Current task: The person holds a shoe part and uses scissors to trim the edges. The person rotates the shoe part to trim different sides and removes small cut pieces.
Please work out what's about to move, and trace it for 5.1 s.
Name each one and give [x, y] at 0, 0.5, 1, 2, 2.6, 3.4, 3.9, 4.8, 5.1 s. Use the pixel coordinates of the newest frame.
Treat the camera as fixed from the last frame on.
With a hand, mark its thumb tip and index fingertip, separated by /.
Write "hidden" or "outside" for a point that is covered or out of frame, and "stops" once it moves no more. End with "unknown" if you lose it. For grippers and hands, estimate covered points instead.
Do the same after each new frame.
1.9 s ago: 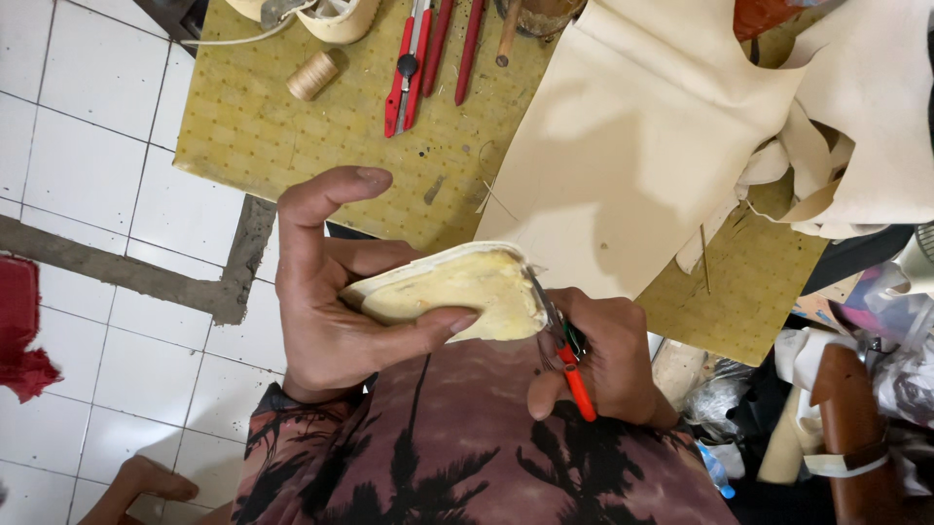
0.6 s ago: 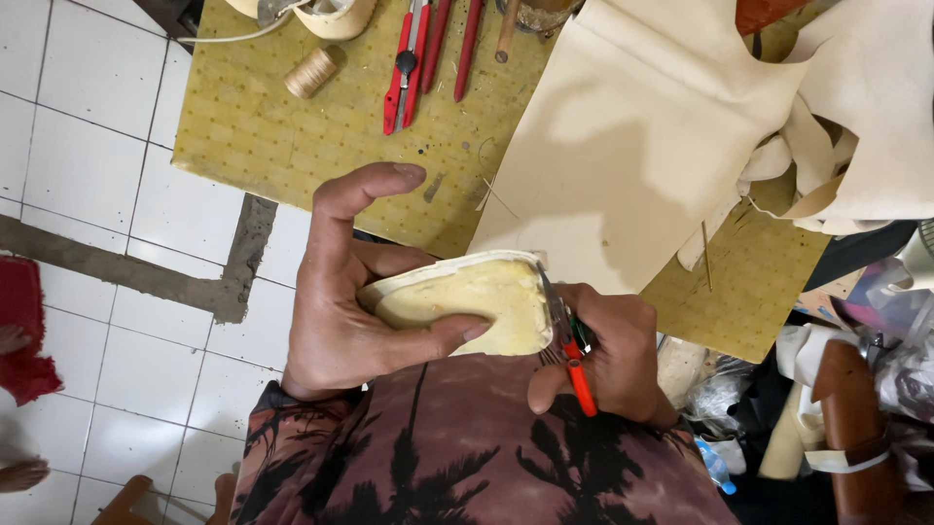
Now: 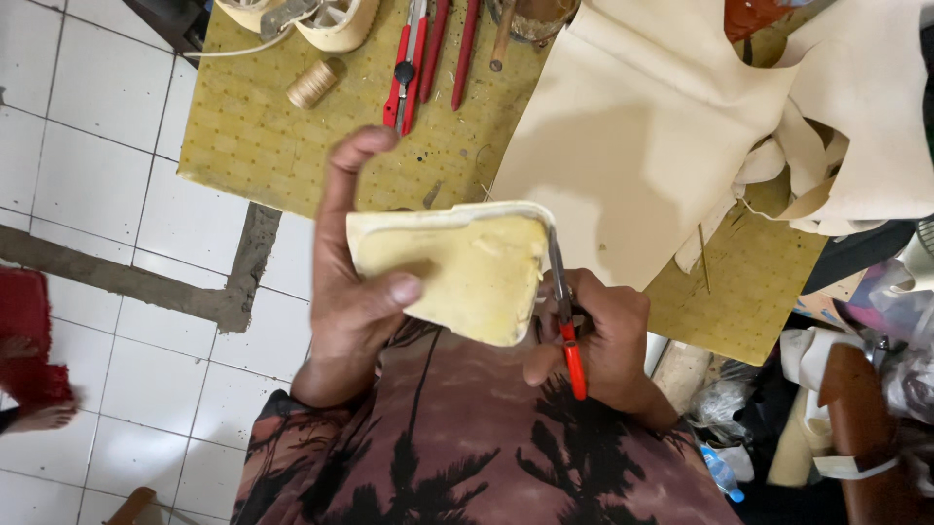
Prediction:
yellow foam-padded shoe part: [455, 270] [443, 265] [451, 274] [433, 274] [431, 272] [393, 237] [396, 237] [397, 213] [398, 209]
scissors with red and green handles: [565, 321] [546, 309] [559, 313] [564, 318] stops
left hand: [425, 292]/[396, 163] [501, 294]/[472, 234] [508, 298]/[483, 236] [496, 310]/[440, 233] [486, 305]/[458, 241] [445, 303]/[395, 236] [446, 300]/[390, 235] [436, 288]/[389, 229] [439, 283]/[393, 229]
right hand: [526, 385]/[544, 318] [498, 328]/[533, 300] [512, 353]/[543, 308] [530, 347]/[540, 305] [530, 382]/[538, 315] [520, 391]/[530, 321] [521, 390]/[530, 319] [530, 383]/[536, 317] [525, 383]/[536, 316]

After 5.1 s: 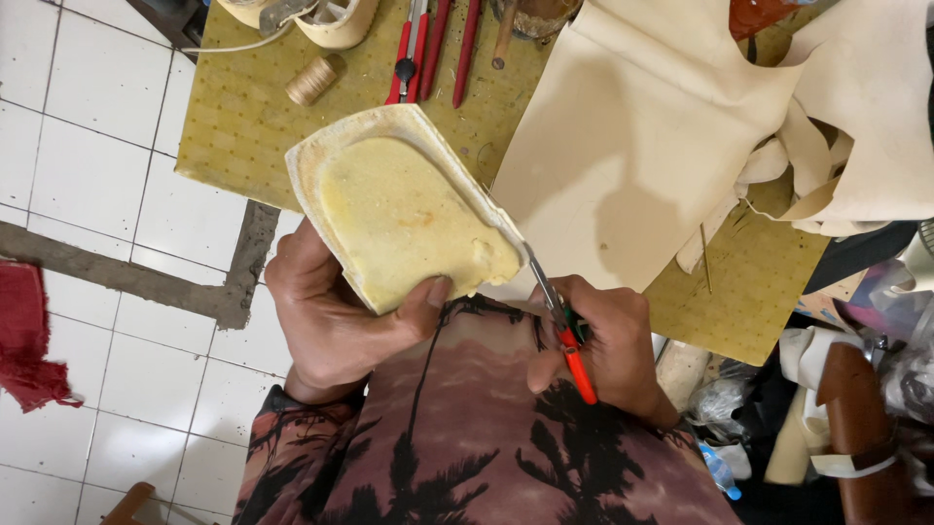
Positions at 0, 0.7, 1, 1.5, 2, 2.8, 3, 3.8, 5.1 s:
yellow foam-padded shoe part: [398, 210] [421, 223] [433, 228] [445, 238] [503, 244] [450, 211] [466, 218] [464, 218] [475, 225]
scissors with red and green handles: [562, 325] [564, 323] [564, 322] [566, 325] [637, 279] [567, 335] [576, 339] [575, 333] [576, 328]
left hand: [440, 286]/[394, 230] [452, 293]/[418, 248] [459, 297]/[427, 254] [465, 306]/[438, 269] [495, 302]/[502, 243] [492, 283]/[472, 220] [485, 285]/[479, 228] [476, 287]/[477, 229] [496, 286]/[495, 223]
right hand: [526, 387]/[538, 318] [535, 383]/[542, 316] [543, 392]/[536, 305] [540, 380]/[553, 332] [562, 304]/[580, 273] [549, 407]/[530, 323] [549, 410]/[537, 318] [538, 402]/[539, 305] [545, 395]/[534, 313]

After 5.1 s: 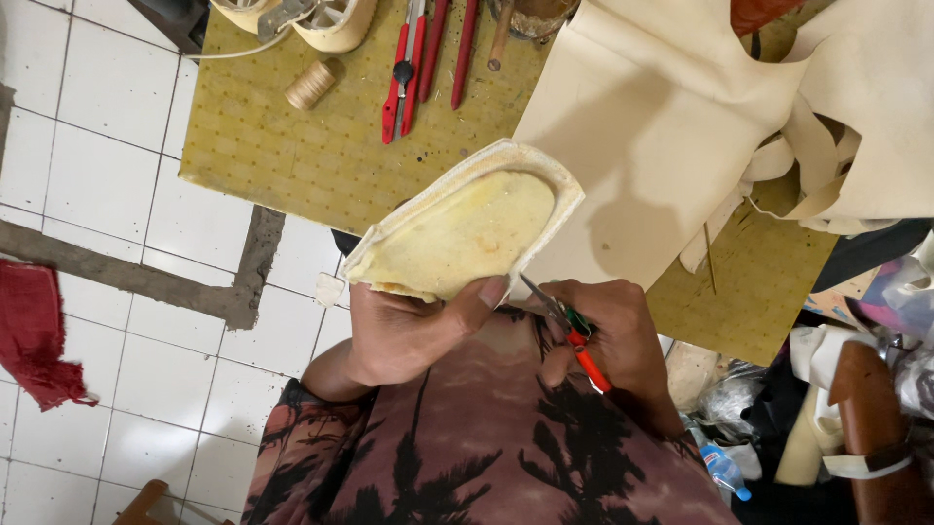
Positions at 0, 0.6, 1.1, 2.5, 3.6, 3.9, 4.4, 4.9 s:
yellow foam-padded shoe part: [467, 227] [465, 229] [467, 231] [482, 271] [495, 266] [490, 259] [488, 257] [486, 240]
left hand: [489, 288]/[487, 225] [499, 286]/[474, 224] [489, 287]/[466, 218] [519, 305]/[488, 254] [516, 295]/[478, 260] [518, 295]/[469, 265] [518, 292]/[470, 256] [516, 282]/[473, 211]
right hand: [540, 398]/[530, 314] [553, 388]/[529, 317] [533, 367]/[533, 314] [546, 378]/[562, 352] [563, 348]/[553, 328] [556, 349]/[552, 327] [545, 344]/[551, 323] [544, 359]/[554, 331]

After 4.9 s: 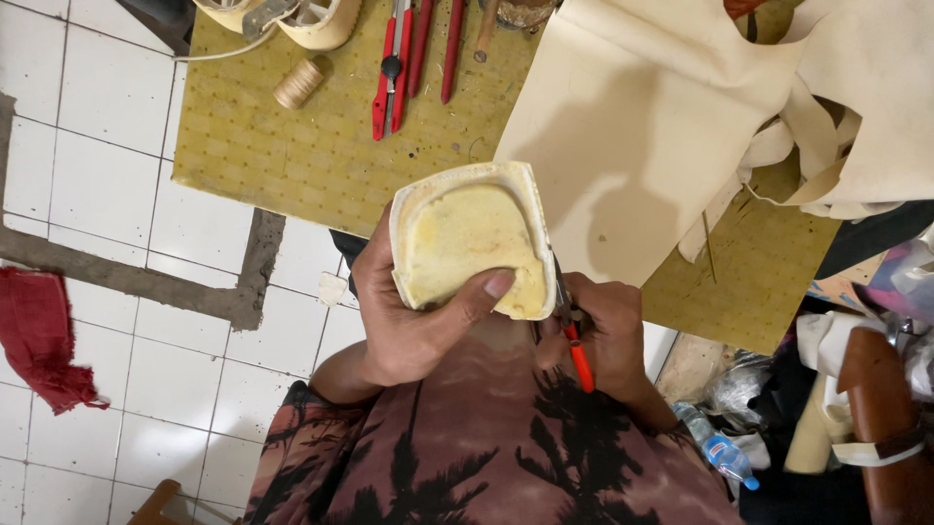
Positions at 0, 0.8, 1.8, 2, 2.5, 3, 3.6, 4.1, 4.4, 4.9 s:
yellow foam-padded shoe part: [471, 239] [485, 247] [508, 252] [506, 253] [513, 261] [521, 273] [526, 289] [514, 298] [543, 276] [549, 155]
scissors with red and green handles: [569, 322] [574, 323] [580, 330] [578, 330] [582, 335] [587, 339] [587, 345] [578, 336] [714, 239] [650, 216]
left hand: [503, 281]/[457, 210] [515, 289]/[474, 224] [533, 299]/[496, 221] [532, 302]/[496, 228] [539, 310]/[506, 243] [544, 324]/[512, 263] [547, 337]/[520, 261] [537, 344]/[513, 273] [535, 314]/[526, 286] [516, 133]/[508, 163]
right hand: [536, 357]/[549, 327] [543, 335]/[561, 335] [546, 348]/[586, 335] [538, 336]/[584, 335] [557, 346]/[588, 333] [540, 375]/[566, 311] [545, 404]/[573, 331] [545, 337]/[567, 349] [618, 275]/[665, 218] [603, 236]/[639, 204]

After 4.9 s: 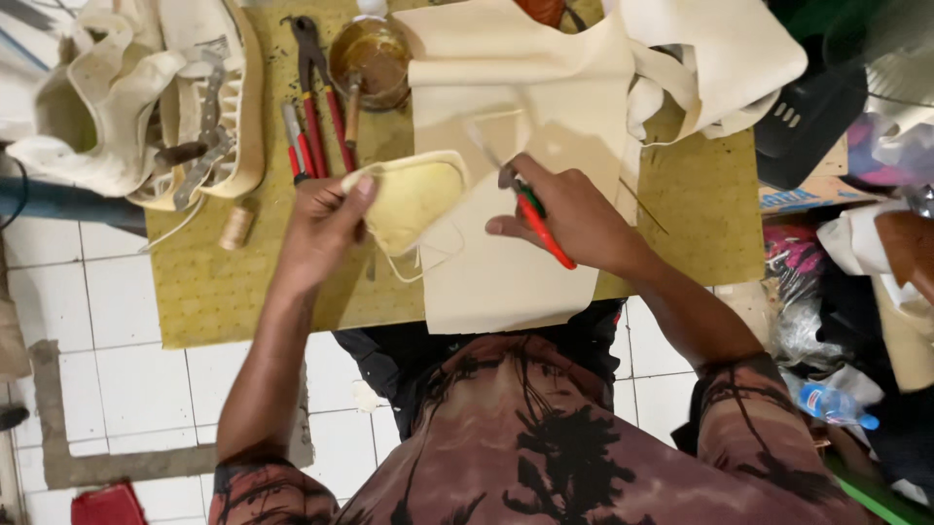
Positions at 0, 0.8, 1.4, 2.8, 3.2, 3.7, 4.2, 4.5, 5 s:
yellow foam-padded shoe part: [412, 195] [445, 224] [473, 218] [431, 195] [396, 173] [389, 182] [392, 175] [392, 181] [391, 187]
scissors with red and green handles: [525, 201] [505, 240] stops
cream leather sheet with cut-outs: [715, 51] [697, 26] hidden [495, 97] [474, 103] stops
left hand: [374, 191]/[380, 218] [411, 206]/[421, 193] [443, 202]/[446, 188] [436, 209]/[434, 188] [411, 170]/[404, 180] [415, 190]/[399, 166] [424, 193]/[408, 169] [415, 184]/[402, 163] [420, 192]/[398, 155]
right hand: [493, 237]/[511, 196] [618, 118]/[660, 76] unknown

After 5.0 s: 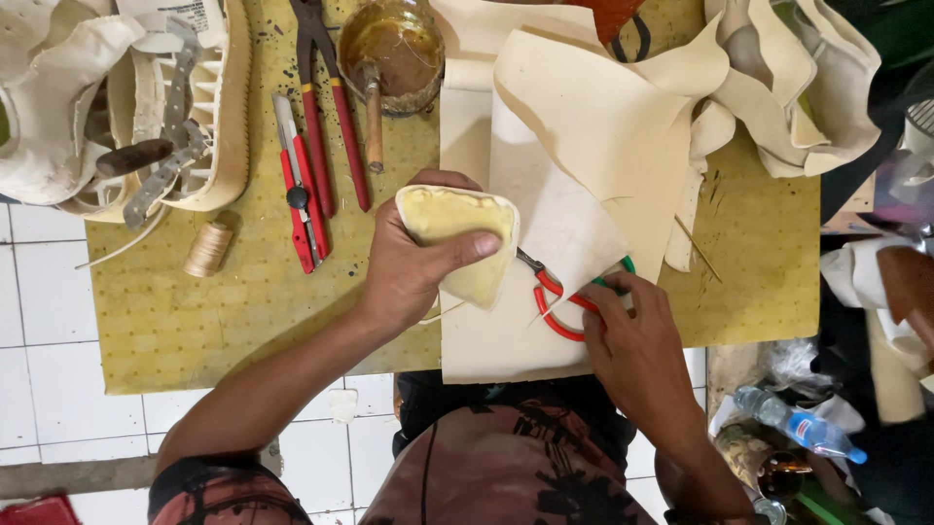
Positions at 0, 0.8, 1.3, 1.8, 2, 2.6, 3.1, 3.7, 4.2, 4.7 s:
yellow foam-padded shoe part: [461, 238] [454, 241] [461, 255] [464, 258] [474, 260] [490, 280] [491, 284] [495, 290] [496, 293] [498, 298]
scissors with red and green handles: [563, 292] [628, 350] [603, 325] [606, 328] [614, 331] [626, 330] [623, 333] [619, 340] [617, 339] [612, 337]
left hand: [498, 250]/[473, 199] [503, 262]/[470, 188] [511, 288]/[486, 198] [517, 294]/[496, 200] [520, 291]/[499, 224] [529, 314]/[526, 286] [529, 327]/[524, 302] [534, 329]/[521, 306] [534, 332]/[525, 308] [535, 336]/[525, 311]
right hand: [595, 322]/[584, 296] [615, 415]/[618, 327] [573, 383]/[603, 299] [576, 387]/[601, 306] [591, 380]/[611, 307] [604, 367]/[627, 305] [600, 373]/[625, 315] [593, 379]/[618, 321] [599, 371]/[619, 323] [591, 376]/[614, 320]

